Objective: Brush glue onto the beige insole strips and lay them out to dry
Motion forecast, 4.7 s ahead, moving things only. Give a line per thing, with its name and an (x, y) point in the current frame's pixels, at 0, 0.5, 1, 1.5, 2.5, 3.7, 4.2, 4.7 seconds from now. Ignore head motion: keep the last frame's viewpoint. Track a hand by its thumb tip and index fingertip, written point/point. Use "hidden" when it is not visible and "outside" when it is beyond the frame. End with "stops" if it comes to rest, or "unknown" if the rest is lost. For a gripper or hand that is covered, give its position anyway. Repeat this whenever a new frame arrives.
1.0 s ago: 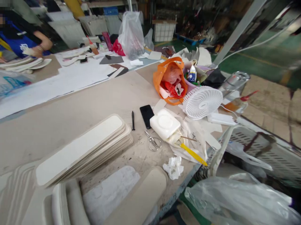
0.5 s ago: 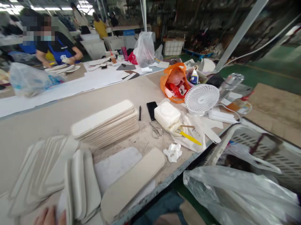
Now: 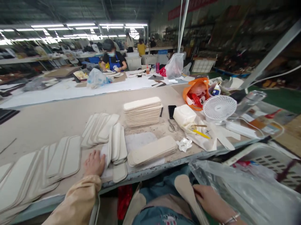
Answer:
yellow-handled glue brush: (198, 133) (198, 133) (202, 128) (202, 129) (214, 129) (149, 146) (177, 137) (176, 138)
left hand: (102, 155)/(97, 151) (102, 155)/(98, 152) (102, 155)/(98, 152) (102, 156)/(98, 153) (101, 161)/(95, 153) (138, 166)/(134, 148) (138, 164)/(133, 146) (139, 165)/(132, 146)

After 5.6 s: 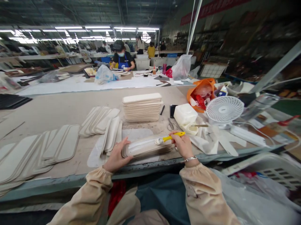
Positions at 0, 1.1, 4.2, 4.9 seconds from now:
yellow-handled glue brush: (169, 137) (176, 138) (186, 132) (184, 132)
cream insole strip: hidden hidden (98, 138) (134, 139)
left hand: (131, 155)/(128, 138) (131, 156)/(129, 139) (91, 152)/(93, 146) (120, 145)/(122, 138)
right hand: (172, 135)/(170, 136) (178, 136)/(175, 137) (192, 129)/(188, 129) (184, 132)/(180, 131)

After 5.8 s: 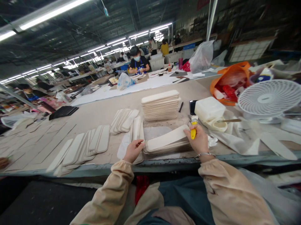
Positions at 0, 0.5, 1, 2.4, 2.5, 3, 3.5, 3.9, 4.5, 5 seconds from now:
yellow-handled glue brush: (193, 128) (192, 130) (168, 139) (209, 129) (207, 131) (206, 130) (206, 132) (205, 131) (202, 132) (202, 132)
beige insole base strip: (167, 140) (167, 140) (167, 140) (178, 154) (178, 155) (180, 157) (181, 154) (179, 155) (177, 156) (177, 157)
cream insole strip: (167, 137) (167, 139) (164, 141) (177, 153) (177, 155) (179, 156) (181, 153) (179, 155) (177, 156) (177, 156)
left hand: (143, 144)/(143, 142) (148, 145)/(147, 142) (149, 144)/(146, 141) (167, 170)/(168, 163) (172, 172)/(175, 174) (175, 174)/(177, 176) (172, 175)/(172, 167) (173, 173)/(171, 168) (170, 174)/(170, 170) (169, 174)/(169, 171)
right hand: (185, 130)/(190, 130) (185, 131)/(187, 130) (163, 150)/(165, 146) (198, 130)/(206, 131) (196, 131)/(204, 132) (197, 132)/(203, 132) (196, 132)/(204, 132) (197, 131)/(203, 132) (190, 135)/(198, 133) (193, 133)/(199, 134)

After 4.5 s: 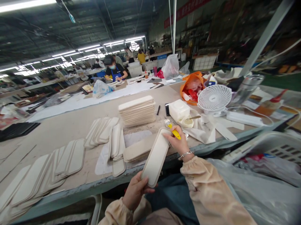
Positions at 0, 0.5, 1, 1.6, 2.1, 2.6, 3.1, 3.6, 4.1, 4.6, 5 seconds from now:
yellow-handled glue brush: (174, 131) (173, 131) (170, 125) (153, 89) (161, 98) (155, 141) (154, 141) (136, 146) (164, 130) (139, 147) (163, 132)
beige insole base strip: (156, 157) (156, 158) (142, 149) (133, 100) (133, 104) stops
cream insole strip: (156, 157) (156, 158) (143, 148) (133, 99) (133, 103) stops
left hand: (150, 177)/(151, 173) (149, 177)/(151, 174) (125, 161)/(127, 163) (117, 102)/(116, 103) (119, 119)/(118, 115) (135, 159)/(128, 145) (133, 159)/(127, 146) (134, 160)/(126, 144) (134, 159)/(127, 144) stops
right hand: (165, 135)/(171, 132) (166, 133)/(171, 133) (163, 126)/(169, 127) (147, 90)/(151, 90) (155, 101)/(160, 101) (153, 139)/(153, 140) (151, 139)/(152, 140) (133, 146)/(135, 148) (162, 129)/(163, 132) (137, 146)/(139, 149) (159, 132)/(162, 135)

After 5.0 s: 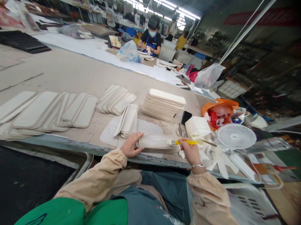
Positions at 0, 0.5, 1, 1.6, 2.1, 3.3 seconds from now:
yellow-handled glue brush: (182, 142) (163, 149) (184, 143) (171, 147) (164, 152) (164, 146)
right hand: (180, 140)/(179, 143) (160, 149)/(159, 151) (182, 141)/(180, 143) (169, 147)/(166, 147) (163, 152)/(160, 152) (164, 145)/(162, 146)

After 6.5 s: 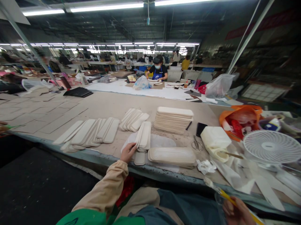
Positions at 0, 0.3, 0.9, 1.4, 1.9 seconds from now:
cream insole strip: (139, 134) (134, 137) (133, 138) (136, 134) (137, 133)

